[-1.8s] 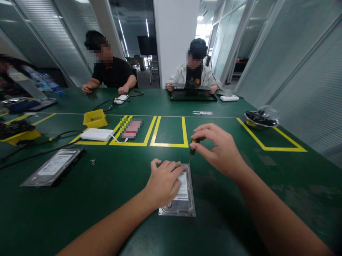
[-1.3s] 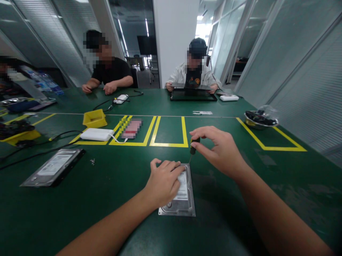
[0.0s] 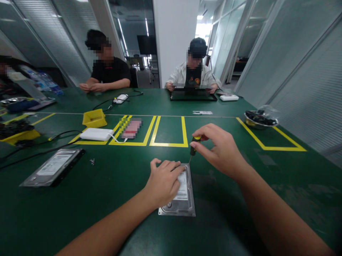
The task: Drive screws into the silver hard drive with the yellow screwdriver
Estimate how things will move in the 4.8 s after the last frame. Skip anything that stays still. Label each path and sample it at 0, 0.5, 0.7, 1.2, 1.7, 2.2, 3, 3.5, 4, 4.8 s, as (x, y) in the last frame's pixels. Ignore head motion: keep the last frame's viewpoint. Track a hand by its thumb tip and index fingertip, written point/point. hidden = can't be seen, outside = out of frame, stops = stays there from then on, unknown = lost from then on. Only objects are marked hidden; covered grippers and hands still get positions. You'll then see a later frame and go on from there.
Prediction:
yellow and black screwdriver: (193, 149) (194, 149) (193, 149) (193, 150) (194, 150) (194, 149) (199, 148) (202, 151) (199, 164) (200, 164)
left hand: (176, 178)/(187, 169) (176, 178)/(187, 169) (176, 178)/(186, 169) (177, 178)/(187, 169) (177, 179)/(187, 169) (177, 178)/(187, 169) (176, 179)/(187, 169) (176, 180)/(185, 170) (176, 181)/(185, 172) (135, 160)/(130, 151)
right hand: (194, 142)/(194, 139) (195, 141)/(196, 138) (197, 141)/(195, 139) (195, 143)/(194, 138) (196, 142)/(193, 139) (197, 143)/(190, 137) (199, 145)/(197, 134) (202, 151)/(205, 148) (202, 170)/(203, 166) (199, 175)/(196, 171)

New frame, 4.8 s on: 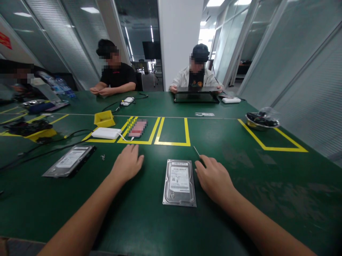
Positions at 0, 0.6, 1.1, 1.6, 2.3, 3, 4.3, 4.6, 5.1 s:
small silver screw: hidden hidden hidden hidden hidden (165, 167) (167, 178) stops
left hand: (142, 155)/(138, 147) (105, 154)/(104, 160) (101, 156)/(103, 154) (104, 154)/(103, 157) (110, 146)/(108, 152) (163, 168)/(165, 169) (165, 177)/(167, 180) stops
right hand: (200, 169)/(197, 165) (185, 186)/(183, 185) (184, 187)/(183, 187) stops

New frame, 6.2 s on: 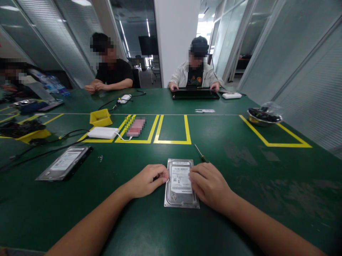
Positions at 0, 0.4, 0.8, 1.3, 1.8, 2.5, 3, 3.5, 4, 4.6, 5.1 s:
yellow and black screwdriver: (204, 158) (204, 158) (208, 157) (208, 154) (168, 162) (160, 165) (158, 166) (160, 164) (160, 166) (160, 167) (159, 164)
right hand: (193, 178)/(190, 178) (208, 170)/(207, 161) (215, 161)/(215, 159) (221, 138)/(221, 134) (175, 151)/(177, 145) (165, 157)/(167, 153) (161, 161)/(163, 155) (161, 164)/(164, 155) (161, 162)/(164, 159) (163, 163)/(159, 159) (162, 166)/(162, 163)

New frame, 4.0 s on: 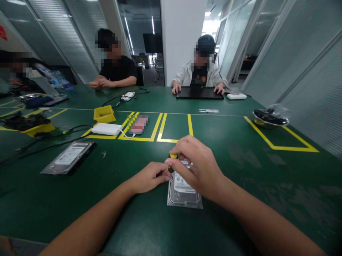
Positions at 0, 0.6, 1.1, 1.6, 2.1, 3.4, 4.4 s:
right hand: (169, 160)/(171, 157) (170, 161)/(167, 157) (170, 164)/(170, 161) (173, 162)/(168, 160) (176, 160)/(167, 161) (176, 162)/(168, 159) (173, 159)/(171, 155)

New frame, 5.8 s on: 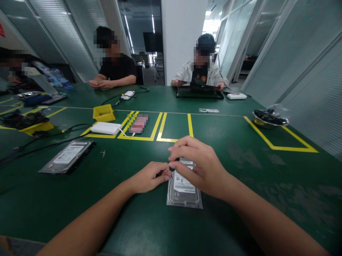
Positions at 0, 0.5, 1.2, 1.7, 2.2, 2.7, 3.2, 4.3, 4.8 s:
yellow and black screwdriver: (172, 165) (172, 164) (173, 163) (171, 164) (172, 163) (171, 163) (171, 163) (173, 163) (197, 153)
right hand: (175, 163)/(170, 162) (175, 162)/(164, 156) (170, 164)/(167, 153) (178, 162)/(166, 158) (172, 163)/(164, 153) (173, 165)/(165, 157) (174, 166)/(164, 157) (177, 164)/(166, 155) (203, 154)/(192, 141)

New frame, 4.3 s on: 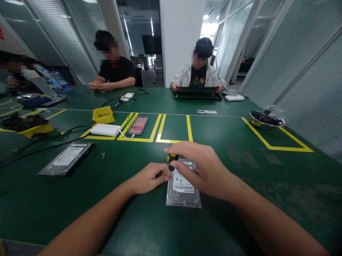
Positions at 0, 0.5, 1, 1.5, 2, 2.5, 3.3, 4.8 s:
yellow and black screwdriver: (172, 163) (194, 152) (201, 148) (200, 157) (204, 156) (209, 155) (209, 158) (212, 157)
left hand: (169, 177)/(168, 179) (169, 179)/(169, 180) (169, 176)/(168, 179) (169, 176)/(168, 179) (169, 177)/(168, 179) (170, 177)/(170, 177) (172, 173)/(171, 175) (102, 156)/(103, 152)
right hand: (175, 163)/(165, 155) (200, 154)/(189, 141) (201, 151)/(198, 147) (205, 159)/(203, 160) (213, 166)/(207, 164) (207, 165)/(206, 160) (212, 166)/(210, 163) (202, 173)/(201, 171)

